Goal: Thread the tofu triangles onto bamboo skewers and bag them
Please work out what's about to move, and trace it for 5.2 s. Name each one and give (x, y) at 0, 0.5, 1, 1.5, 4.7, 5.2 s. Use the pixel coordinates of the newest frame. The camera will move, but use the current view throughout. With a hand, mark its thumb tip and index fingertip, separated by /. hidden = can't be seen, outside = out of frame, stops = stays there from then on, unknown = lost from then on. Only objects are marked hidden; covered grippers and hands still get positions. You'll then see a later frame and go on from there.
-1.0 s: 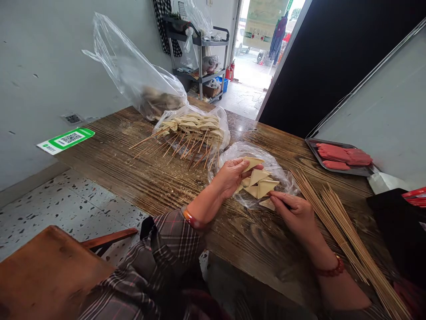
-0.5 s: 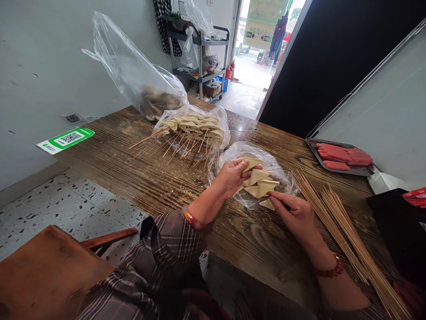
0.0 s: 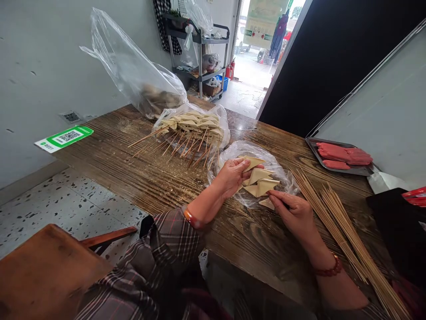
bamboo skewer with tofu triangles: (262, 182) (261, 182) (261, 182) (261, 181) (201, 125) (210, 126)
right hand: (272, 198)/(266, 195) (272, 197)/(265, 196) (270, 197)/(263, 196) (270, 197)/(263, 195) (207, 129)/(207, 130) (217, 133)/(217, 130)

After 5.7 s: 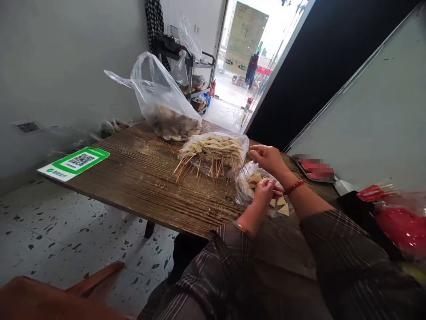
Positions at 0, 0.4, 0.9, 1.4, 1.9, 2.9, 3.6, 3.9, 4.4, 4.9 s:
bamboo skewer: hidden hidden hidden hidden hidden (297, 179) (305, 178) (308, 222) (313, 228) (321, 229)
left hand: (279, 178)/(276, 183) (275, 175)/(277, 177) (271, 172)/(274, 173) (268, 170)/(269, 171) (269, 172)/(268, 171) (273, 183)/(270, 178) (274, 186)/(273, 184) (277, 191)/(276, 189) (276, 197)/(280, 191) (289, 194)/(282, 188)
right hand: (250, 152)/(249, 149) (318, 179)/(314, 177) (315, 192)/(310, 190) (310, 192)/(307, 193) (315, 187)/(312, 187) (301, 182)/(293, 180) (307, 183)/(300, 179) (315, 230)/(304, 222) (320, 239)/(309, 229) (325, 239)/(317, 230)

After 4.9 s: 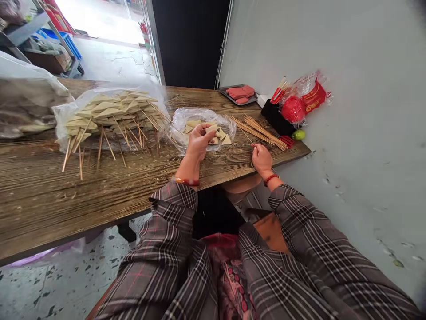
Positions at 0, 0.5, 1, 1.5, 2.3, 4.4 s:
tofu triangle: (212, 129) (209, 129) (210, 130) (216, 140) (220, 152) (202, 122)
left hand: (218, 130)/(212, 128) (216, 129)/(211, 128) (216, 129)/(211, 129) (220, 139)/(217, 135) (226, 155)/(220, 149) (201, 118)/(202, 114)

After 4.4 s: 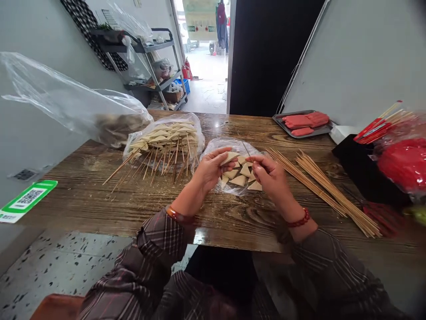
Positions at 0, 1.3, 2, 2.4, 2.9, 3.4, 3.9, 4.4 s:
bamboo skewer: hidden (283, 204) (290, 207) (291, 207) (287, 205) (290, 198) (286, 224) (234, 162)
tofu triangle: (230, 157) (220, 184) (211, 202) (209, 201) (216, 208) (216, 202) (232, 175) (223, 162)
left hand: (229, 154)/(233, 148) (219, 186)/(225, 179) (209, 201)/(218, 197) (204, 199)/(217, 195) (216, 209)/(223, 201) (217, 208)/(223, 199) (234, 177)/(239, 169) (222, 163)/(226, 154)

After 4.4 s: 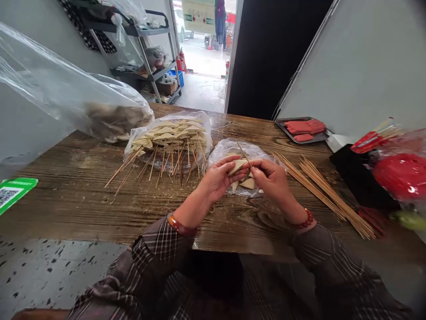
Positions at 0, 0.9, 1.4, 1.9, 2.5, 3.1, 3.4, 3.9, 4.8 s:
bamboo skewer: (251, 166) hidden hidden (270, 171) (255, 178) stops
tofu triangle: (238, 165) (231, 151) (204, 155) (195, 156) (236, 159) (236, 162) (236, 162) (237, 162) (246, 163)
left hand: (237, 166)/(241, 157) (233, 151)/(233, 144) (207, 157)/(204, 150) (199, 158)/(194, 151) (233, 159)/(237, 152) (233, 160)/(239, 155) (233, 161)/(239, 155) (235, 160)/(239, 155) (246, 163)/(246, 156)

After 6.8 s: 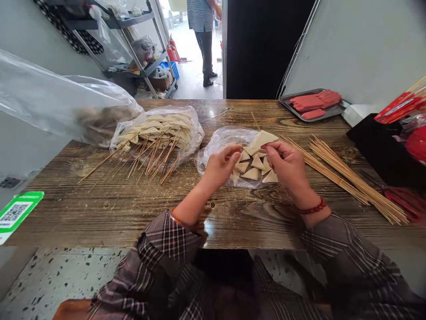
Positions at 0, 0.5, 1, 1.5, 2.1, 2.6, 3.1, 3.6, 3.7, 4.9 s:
bamboo skewer: (256, 156) (260, 147) (252, 157) (244, 167) stops
tofu triangle: (252, 145) (257, 140) (248, 152) (238, 165) (241, 160) (237, 165) (238, 164) (239, 164) (240, 163) (243, 163)
tofu triangle: hidden hidden (230, 146) (215, 140) (218, 145) (215, 142) (217, 142) (221, 144) (223, 143) (222, 146)
left hand: (241, 154)/(245, 149) (244, 168)/(241, 169) (232, 154)/(230, 138) (211, 140)/(208, 140) (216, 144)/(215, 135) (211, 142)/(213, 137) (213, 142)/(213, 137) (221, 142)/(218, 139) (222, 143)/(219, 140) (224, 142)/(230, 142)

